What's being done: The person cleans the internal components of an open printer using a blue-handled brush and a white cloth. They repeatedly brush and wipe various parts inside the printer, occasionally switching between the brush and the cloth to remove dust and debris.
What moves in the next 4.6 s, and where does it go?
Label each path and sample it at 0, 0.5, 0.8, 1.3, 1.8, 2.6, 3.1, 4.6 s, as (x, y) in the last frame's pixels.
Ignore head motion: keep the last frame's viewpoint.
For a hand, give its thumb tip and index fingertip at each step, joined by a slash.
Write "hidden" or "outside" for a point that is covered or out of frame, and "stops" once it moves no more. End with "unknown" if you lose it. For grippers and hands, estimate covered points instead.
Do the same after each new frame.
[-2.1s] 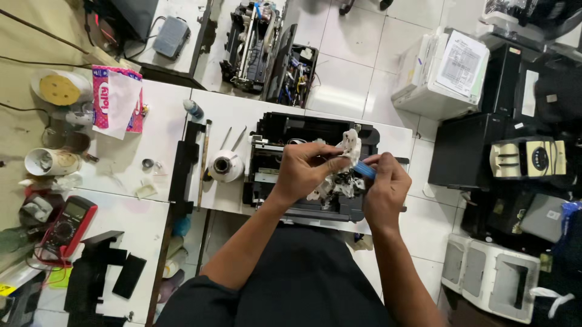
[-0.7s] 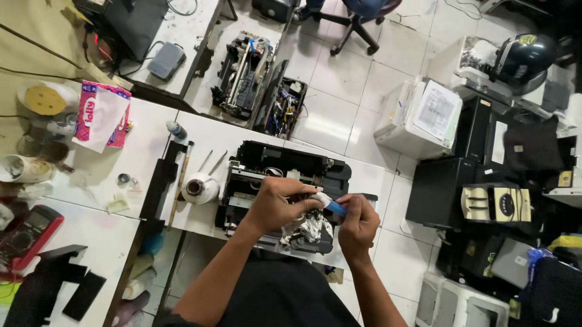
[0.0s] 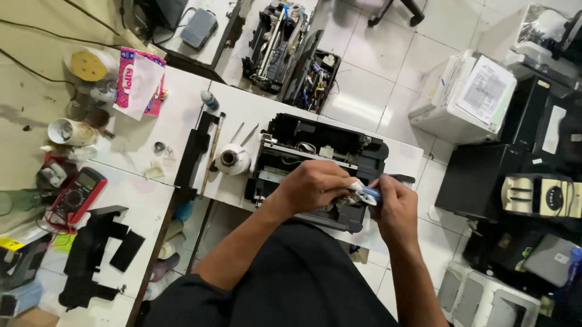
syringe with blue plunger: (370, 193) (391, 184) (392, 194) (375, 190) (370, 194) (353, 180) (351, 174) (346, 188)
crumpled stained white tissue: (358, 192) (221, 114) (213, 138) stops
white ink damper with blue center: hidden (314, 165) (314, 165) (320, 163) (322, 173) (327, 186) (328, 181) (330, 180)
left hand: (352, 187)/(356, 182) (221, 108)/(215, 101) (213, 133)/(209, 124) (328, 166)/(316, 158) (319, 178)/(323, 162) (320, 185)/(316, 177) (323, 180)/(324, 178) (331, 176)/(326, 174)
right hand: (384, 175)/(369, 190) (406, 172)/(389, 178) (406, 189)/(394, 192) (369, 191)/(368, 196) (363, 196)/(362, 204) (329, 185)/(343, 186) (335, 173)/(344, 181) (347, 189)/(349, 186)

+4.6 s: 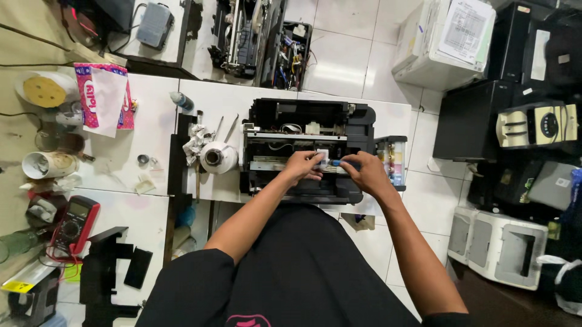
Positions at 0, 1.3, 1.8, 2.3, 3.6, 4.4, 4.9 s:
left hand: (322, 154)/(317, 153) (314, 174)/(316, 138) (318, 166)/(319, 144) (319, 167)/(320, 145) (318, 161)/(318, 139) (319, 165)/(315, 146) (319, 163)/(315, 145)
right hand: (340, 163)/(341, 160) (334, 155)/(332, 156) (347, 156)/(348, 143) (351, 162)/(350, 155) (345, 150)/(348, 150) (348, 155)/(347, 150) (349, 156)/(349, 151)

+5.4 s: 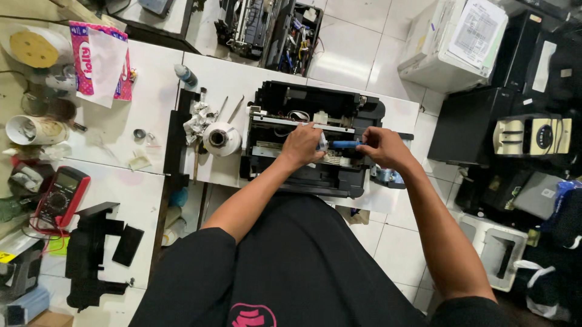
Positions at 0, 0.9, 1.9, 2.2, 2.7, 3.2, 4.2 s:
right hand: (358, 149)/(362, 145) (358, 148)/(377, 148) (360, 148)/(380, 150) (360, 149)/(379, 151) (361, 149)/(380, 150) (361, 147)/(380, 144) (360, 146)/(380, 143)

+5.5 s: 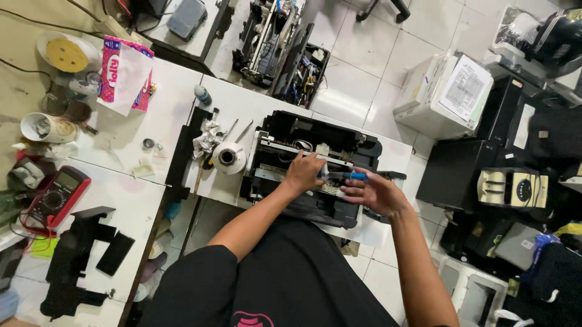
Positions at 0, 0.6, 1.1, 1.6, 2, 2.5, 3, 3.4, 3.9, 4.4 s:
syringe with blue plunger: (350, 175) (352, 181) (369, 168) (264, 153) (236, 156) (230, 157) (363, 171) (390, 187) (361, 187) (326, 175)
white ink damper with blue center: (324, 172) (323, 173) (320, 171) (319, 168) (317, 166) (317, 166) (317, 166) (323, 171) (315, 175) (310, 173)
left hand: (324, 182)/(325, 161) (319, 186)/(326, 164) (317, 184)/(325, 164) (258, 181)/(247, 182) (241, 165)/(226, 144) (239, 167)/(227, 146) (289, 171)/(288, 160) (314, 169)/(325, 162) (319, 181)/(314, 178) (312, 180)/(306, 162)
right hand: (368, 173)/(349, 168) (376, 181)/(349, 173) (403, 173)/(362, 161) (291, 151)/(257, 144) (248, 149)/(231, 147) (236, 155)/(232, 150) (375, 176)/(369, 163) (379, 195)/(378, 190) (350, 191)/(352, 192) (323, 187)/(331, 182)

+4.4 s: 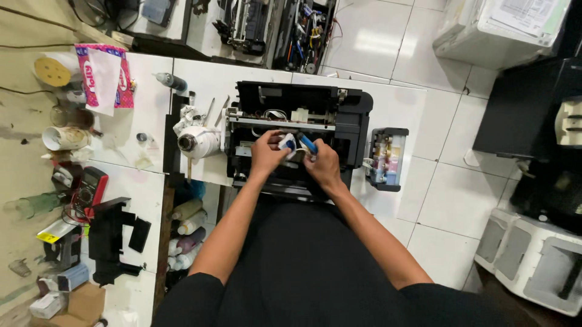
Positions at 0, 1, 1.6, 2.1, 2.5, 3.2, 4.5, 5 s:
syringe with blue plunger: (307, 144) (319, 159) (331, 154) (323, 149) (323, 152) (323, 157) (303, 167) (302, 166)
white ink damper with blue center: (288, 144) (288, 154) (291, 153) (304, 139) stops
left hand: (290, 151)/(282, 132) (285, 162)/(279, 147) (288, 149)/(279, 137) (287, 167)/(284, 152) (289, 168)/(282, 164) (295, 168)/(287, 169) (286, 151)/(291, 148) (291, 150)/(294, 149)
right hand: (306, 157)/(313, 150) (305, 166)/(312, 165) (319, 161)/(327, 163) (312, 156)/(321, 157) (313, 158)/(321, 160) (315, 162)/(319, 165) (306, 171)/(306, 162) (304, 171)/(303, 160)

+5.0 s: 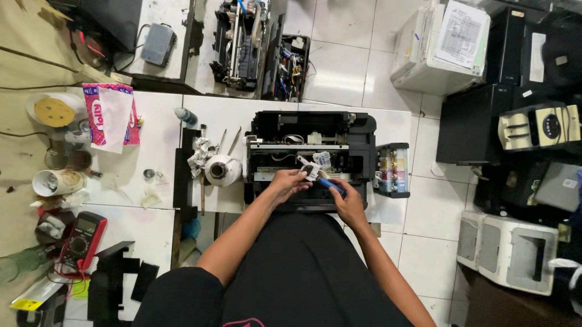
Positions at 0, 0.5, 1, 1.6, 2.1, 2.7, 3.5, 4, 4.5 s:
syringe with blue plunger: (328, 183) (325, 188) (327, 188) (326, 188) (327, 185) (330, 187) (334, 188) (334, 177) (269, 168)
left hand: (307, 173)/(306, 172) (306, 178)/(304, 176) (306, 175)/(305, 172) (304, 176)/(304, 174) (303, 176)/(302, 174) (304, 177)/(304, 174) (305, 174)/(305, 171) (307, 177)/(297, 165) (259, 156)/(267, 167)
right hand: (331, 188)/(328, 178) (326, 192)/(322, 183) (341, 197)/(342, 193) (334, 197)/(343, 199) (339, 190)/(353, 197) (340, 197)/(355, 199) (338, 198)/(357, 204) (332, 191)/(346, 200) (270, 179)/(266, 154)

